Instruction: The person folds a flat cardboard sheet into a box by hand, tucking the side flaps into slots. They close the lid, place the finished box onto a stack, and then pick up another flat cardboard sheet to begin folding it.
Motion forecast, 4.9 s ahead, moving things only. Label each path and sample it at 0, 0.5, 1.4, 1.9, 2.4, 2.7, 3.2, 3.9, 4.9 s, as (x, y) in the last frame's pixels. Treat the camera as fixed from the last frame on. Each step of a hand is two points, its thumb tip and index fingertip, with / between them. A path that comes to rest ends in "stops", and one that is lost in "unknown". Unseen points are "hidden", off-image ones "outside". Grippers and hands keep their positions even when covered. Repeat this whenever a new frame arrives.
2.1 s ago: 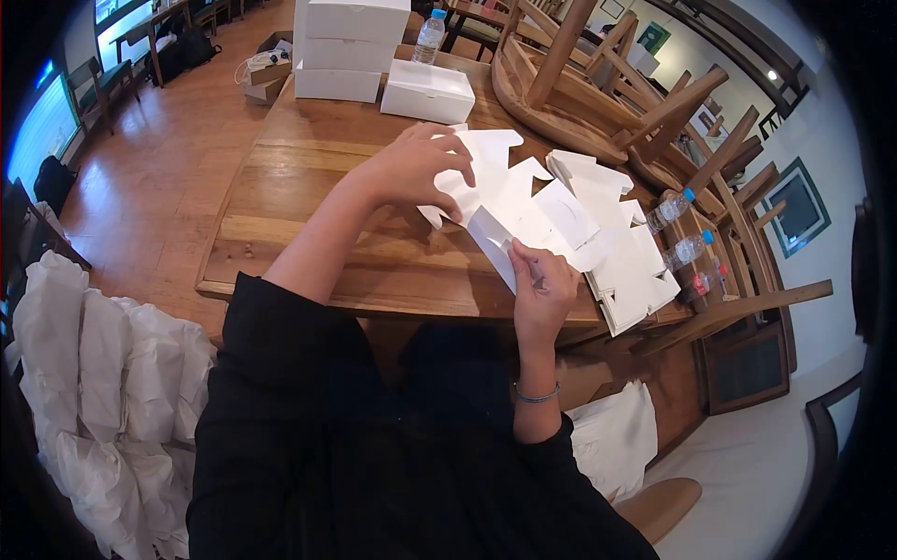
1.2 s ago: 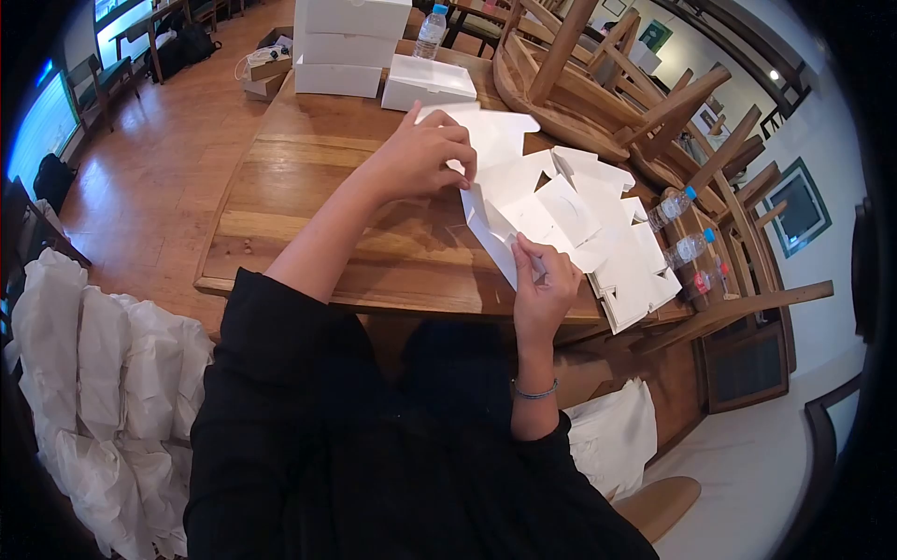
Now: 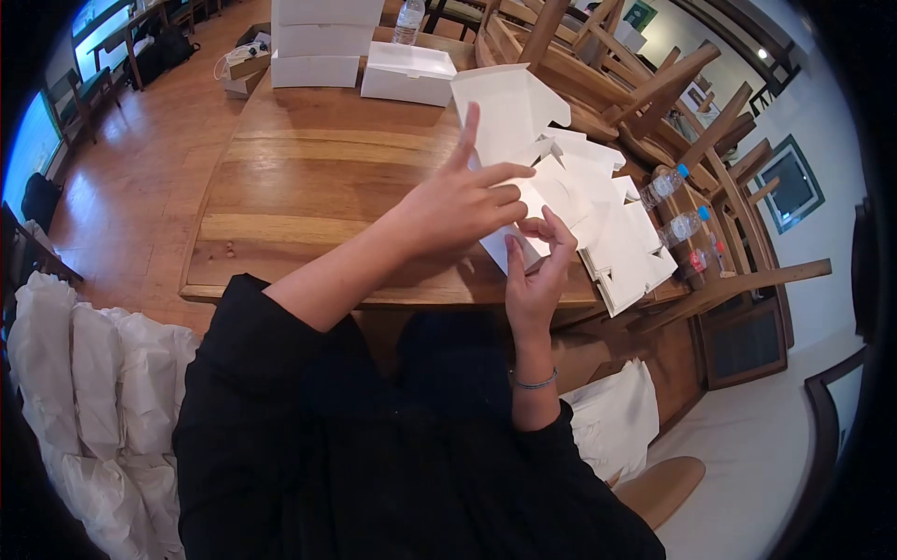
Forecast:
white cardboard folding box: (530, 175) (517, 176) (446, 208) (445, 227) (442, 228) (462, 212) (476, 170) (492, 182) (489, 174)
left hand: (501, 215)/(498, 212) (466, 196)/(478, 204) (478, 214)/(443, 215) (489, 228)/(464, 231) (490, 226)/(467, 234) (491, 211)/(475, 210) (475, 271)/(492, 234) (421, 216)/(430, 213) (434, 228)/(448, 214)
right hand: (511, 236)/(542, 209) (588, 208)/(592, 199) (492, 267)/(491, 250) (509, 259)/(510, 267) (511, 226)/(513, 238) (528, 211)/(536, 212) (528, 247)/(531, 245) (505, 255)/(506, 246) (505, 222)/(500, 219)

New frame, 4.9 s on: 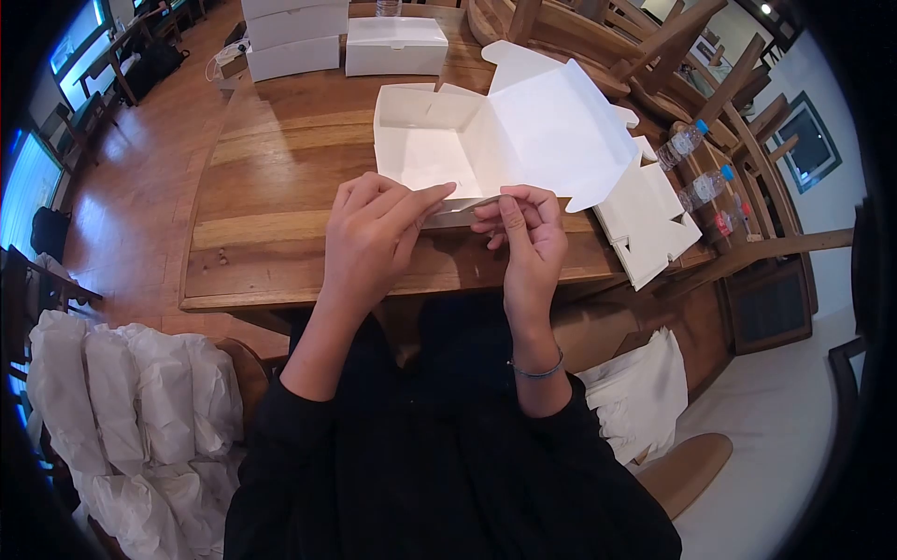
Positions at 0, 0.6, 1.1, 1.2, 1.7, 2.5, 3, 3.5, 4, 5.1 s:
left hand: (426, 210)/(440, 193) (434, 208)/(430, 206) (436, 206)/(431, 202) (436, 205)/(431, 202) (433, 212)/(429, 195) (433, 223)/(439, 206) (424, 224)/(437, 209) (431, 212)/(435, 203) (424, 212)/(429, 200) (357, 112)/(362, 91)
right hand: (507, 196)/(502, 193) (506, 204)/(501, 198) (515, 210)/(512, 204) (509, 211)/(506, 204) (512, 209)/(507, 203) (490, 193)/(480, 186) (486, 204)/(478, 199) (481, 208)/(475, 208) (478, 210)/(470, 207) (589, 232)/(594, 219)

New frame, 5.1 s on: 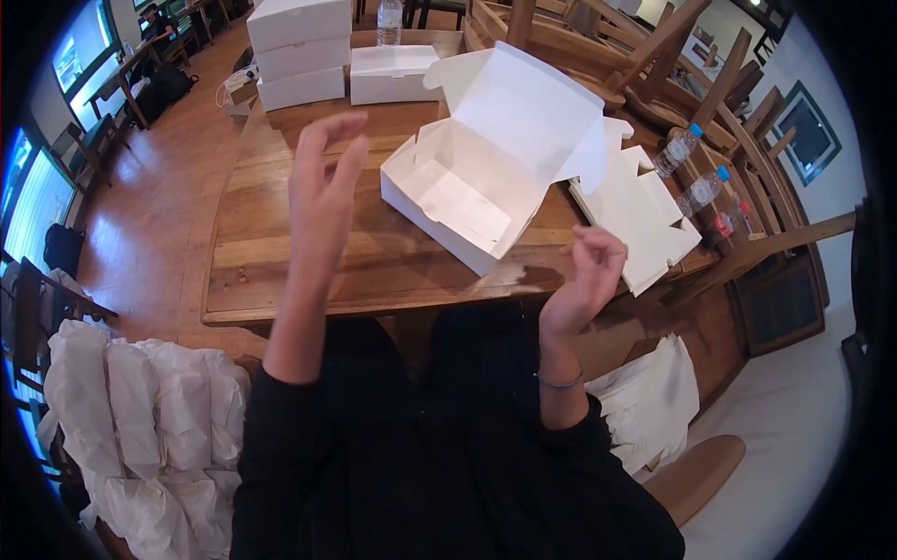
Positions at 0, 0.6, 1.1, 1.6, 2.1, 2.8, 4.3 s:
white cardboard folding box: (484, 175) (475, 153) (422, 132) (421, 134) (417, 138) (413, 148) (412, 147)
left hand: (362, 144)/(365, 124) (423, 145)/(422, 117) (360, 116)/(359, 122) (358, 117)/(352, 118) (354, 121)/(349, 131) (358, 132)/(355, 140) (359, 127)/(356, 118)
right hand: (580, 242)/(584, 230) (528, 176)/(537, 157) (482, 112)/(463, 108) (478, 120)/(472, 107) (472, 125)/(469, 119) (474, 124)/(472, 121) (480, 120)/(479, 113)

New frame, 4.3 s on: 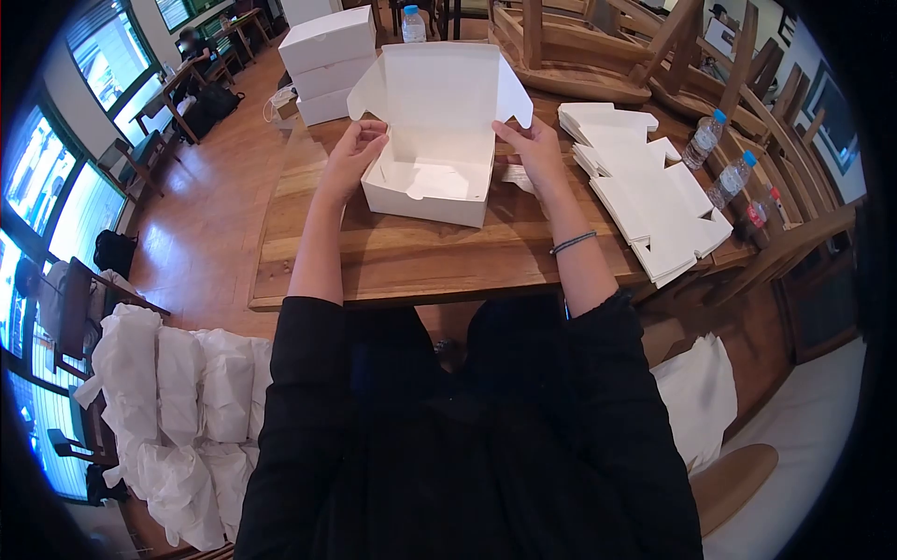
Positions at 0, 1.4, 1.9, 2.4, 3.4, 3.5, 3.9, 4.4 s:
left hand: (385, 136)/(384, 128) (377, 135)/(385, 130) (382, 135)/(385, 133) (368, 125)/(366, 129) (386, 135)/(382, 130) (388, 135)/(382, 129) (380, 125)/(376, 116) (382, 120)/(388, 114)
right hand: (492, 122)/(494, 115) (485, 147)/(488, 117) (483, 150)/(485, 118) (481, 143)/(481, 110) (489, 139)/(492, 110) (488, 136)/(492, 109) (494, 120)/(493, 110) (490, 127)/(489, 117)

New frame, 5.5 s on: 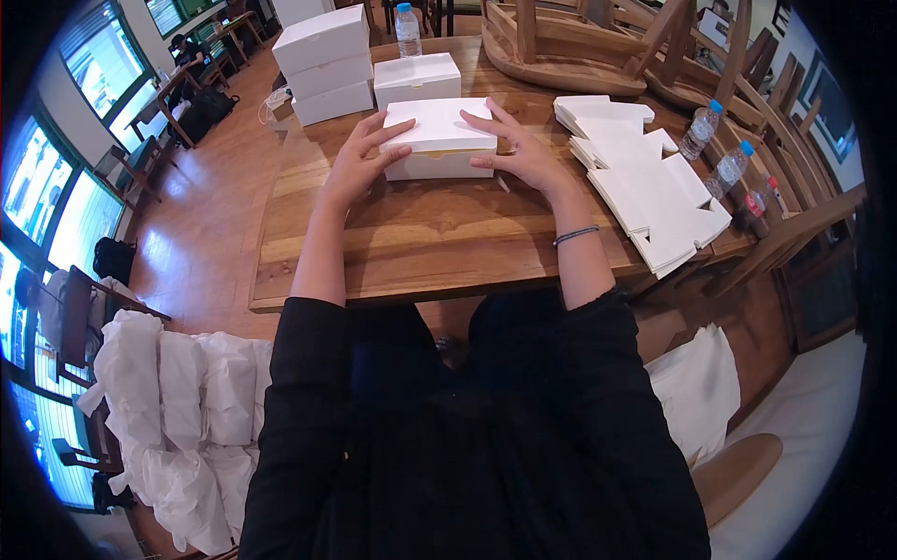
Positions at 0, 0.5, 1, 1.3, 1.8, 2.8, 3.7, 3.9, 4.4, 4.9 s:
white cardboard folding box: (439, 139) (439, 138) (438, 138) (438, 138) (438, 135) (433, 61) (412, 53) stops
left hand: (409, 151)/(409, 122) (417, 165)/(414, 122) (416, 164)/(415, 124) (418, 161)/(419, 130) (410, 170)/(414, 123) (407, 95)/(385, 51) (417, 100)/(414, 59) (442, 107)/(454, 74) (450, 109)/(464, 89) (452, 110)/(466, 98)
right hand: (468, 163)/(462, 115) (468, 170)/(460, 121) (468, 167)/(459, 124) (468, 161)/(458, 125) (472, 155)/(462, 120) (454, 80)/(497, 55) (460, 80)/(477, 47) (526, 61)/(540, 37) (561, 107)/(584, 109) (581, 106)/(586, 112)

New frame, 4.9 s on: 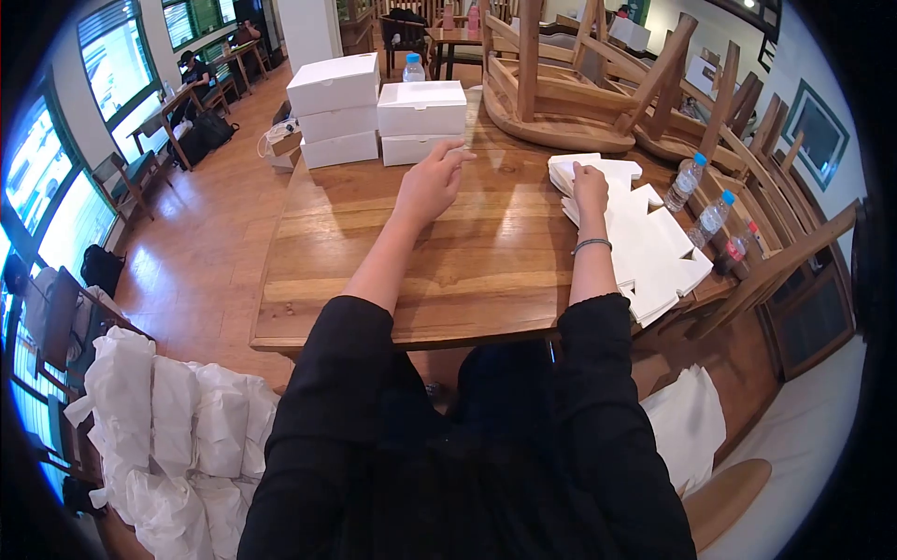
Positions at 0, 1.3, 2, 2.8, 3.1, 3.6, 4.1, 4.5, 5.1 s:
flat white cardboard sheet: (634, 235) (654, 201) (681, 194) (734, 147) (606, 195) (495, 236) (469, 245) (469, 241) (467, 238)
left hand: (457, 169)/(471, 158) (467, 181)/(479, 174) (572, 265)/(591, 227) (572, 281)/(583, 249) (504, 206)/(502, 171) (469, 270)/(471, 260) (471, 264)/(459, 257) (478, 276)/(462, 267) (479, 283)/(494, 274)
right hand: (574, 165)/(578, 170) (682, 159)/(683, 164) (701, 113)/(702, 113) (765, 61)/(764, 59) (585, 85)/(585, 90) (449, 184)/(449, 186) (539, 351)/(535, 298) (522, 389)/(515, 343) (551, 321)/(559, 305)

